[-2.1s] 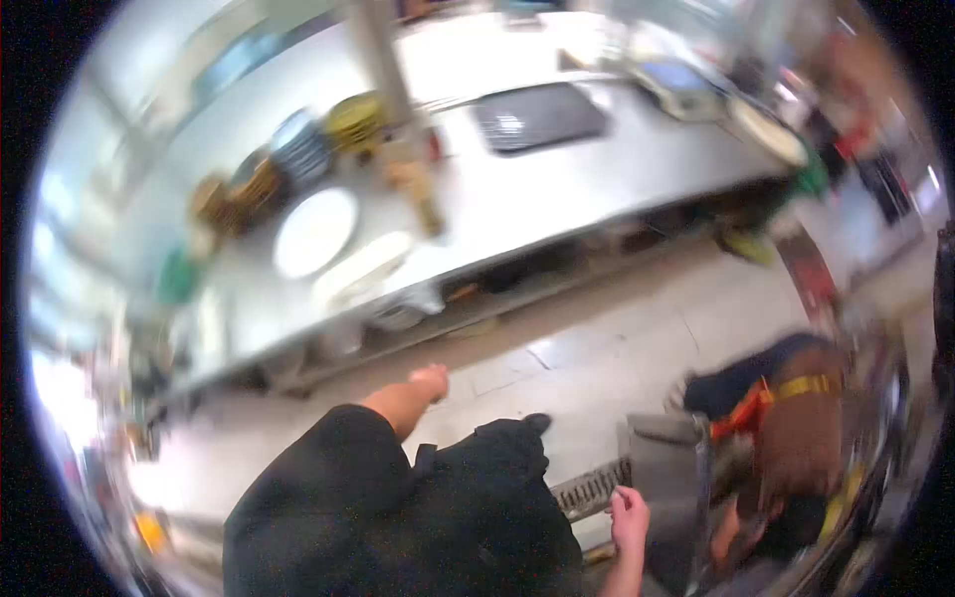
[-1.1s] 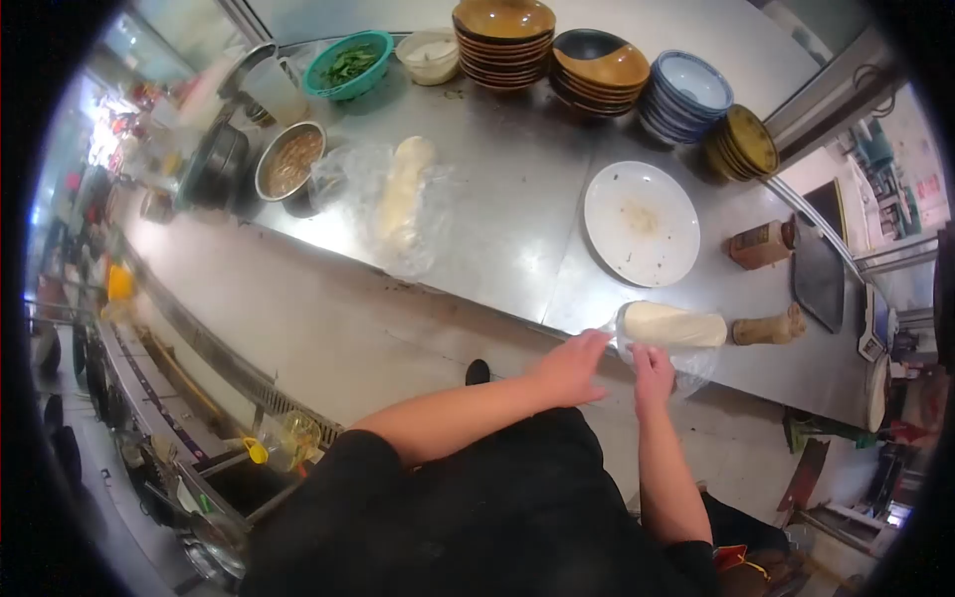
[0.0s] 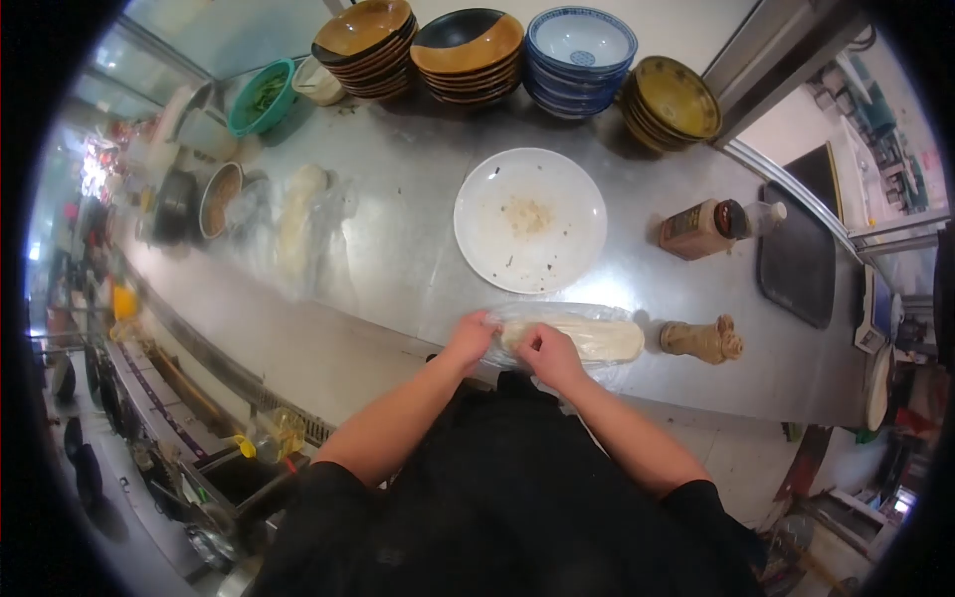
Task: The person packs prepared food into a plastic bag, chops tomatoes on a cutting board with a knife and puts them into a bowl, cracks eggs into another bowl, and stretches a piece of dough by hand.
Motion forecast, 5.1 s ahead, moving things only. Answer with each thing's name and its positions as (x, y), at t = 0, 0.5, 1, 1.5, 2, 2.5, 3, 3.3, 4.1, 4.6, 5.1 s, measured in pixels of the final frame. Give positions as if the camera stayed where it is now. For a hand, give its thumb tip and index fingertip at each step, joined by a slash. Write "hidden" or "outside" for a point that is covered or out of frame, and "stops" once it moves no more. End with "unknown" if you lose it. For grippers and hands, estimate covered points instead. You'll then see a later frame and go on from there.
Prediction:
flat piece of dough: (576, 339) (590, 341) (602, 339) (608, 339) (609, 340) (662, 428) outside outside outside outside outside
clear plastic wrap: (560, 325) (554, 329) (563, 332) (569, 327) (572, 322) (562, 309) (570, 372) (565, 373) hidden hidden hidden
left hand: (497, 327)/(501, 322) (524, 307)/(536, 326) (557, 338)/(557, 335) (564, 350)/(562, 341) (558, 350)/(554, 336) (505, 339)/(499, 331) (528, 420)/(533, 410) (580, 443)/(610, 429) outside outside outside
right hand: (521, 345)/(531, 333) (548, 350)/(560, 355) (566, 350)/(576, 360) (574, 357)/(582, 363) (587, 359)/(591, 364) (696, 484)/(703, 467) outside outside outside outside outside

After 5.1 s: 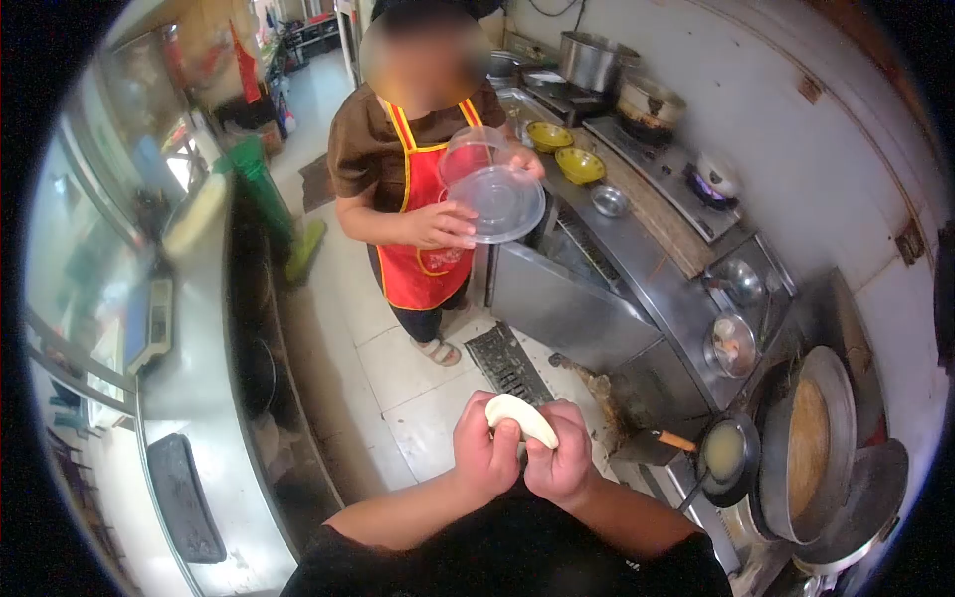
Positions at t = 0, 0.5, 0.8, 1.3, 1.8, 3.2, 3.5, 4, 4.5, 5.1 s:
flat piece of dough: (521, 418) (664, 458) (702, 504) (692, 509) (660, 485) (628, 520) (644, 524) (644, 504) (670, 422) (581, 466)
left hand: (510, 420)/(509, 412) (658, 475)/(647, 469) (695, 510)/(690, 500) (667, 501)/(662, 490) (644, 489)/(641, 471) (623, 504)/(608, 498) (621, 506)/(620, 496) (589, 494)/(590, 479) (581, 406)/(615, 383) (374, 382)/(386, 374)
right hand: (525, 437)/(534, 421) (673, 471)/(670, 451) (714, 500)/(709, 487) (741, 490)/(726, 479) (671, 495)/(681, 477) (678, 498)/(659, 500) (708, 502)/(686, 505) (705, 505)/(672, 475) (756, 427)/(741, 398) (745, 473)/(738, 463)

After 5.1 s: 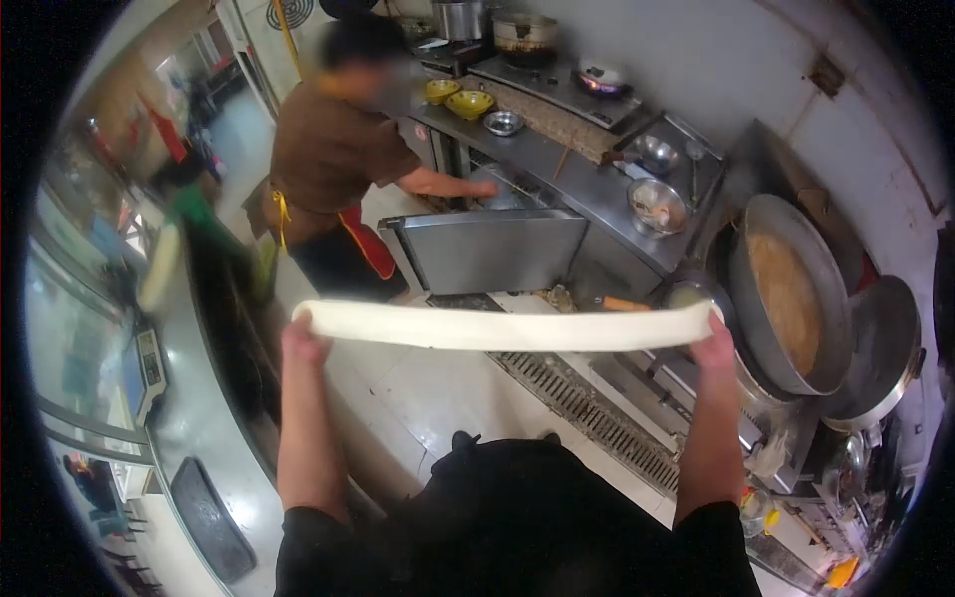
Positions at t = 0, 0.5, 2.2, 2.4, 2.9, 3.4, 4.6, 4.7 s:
flat piece of dough: (507, 330) (499, 357) (438, 350) (392, 304) (294, 125) (301, 58) (277, 89) (275, 85)
left hand: (313, 309)/(323, 302) (253, 321)/(262, 315) (164, 297)/(170, 292) (122, 254)/(133, 251) (106, 277)/(115, 278) (130, 261)/(128, 267) (144, 179)/(140, 185) (149, 149)/(150, 155)
right hand: (705, 312)/(694, 305) (746, 320)/(734, 314) (778, 321)/(769, 323) (807, 284)/(795, 287) (780, 242)/(769, 242) (651, 137)/(649, 148) (455, 39)/(460, 38) (404, 31)/(405, 34)

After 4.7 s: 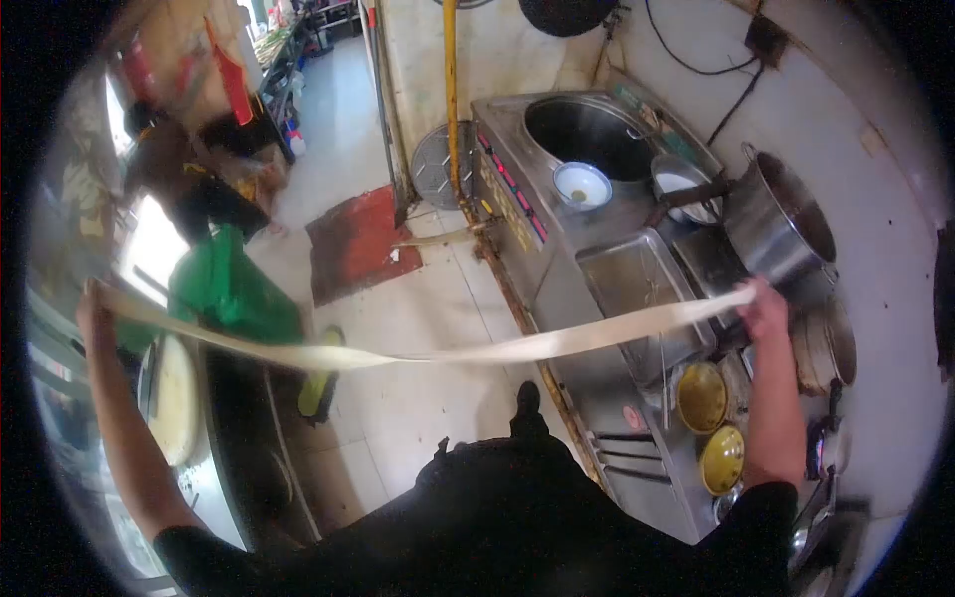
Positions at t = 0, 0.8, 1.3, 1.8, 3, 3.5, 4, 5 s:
flat piece of dough: (425, 357) (496, 244) (463, 233) (466, 245) (506, 508) outside outside outside
left hand: (101, 282)/(109, 285) (421, 203)/(425, 202) (410, 190)/(404, 198) (393, 202)/(392, 205) (246, 132)/(240, 136) (115, 304)/(119, 303) (98, 313)/(106, 308) (326, 226)/(327, 208)
right hand: (746, 279)/(740, 281) (595, 210)/(588, 201) (714, 273)/(713, 273) (683, 246)/(687, 247) outside unknown

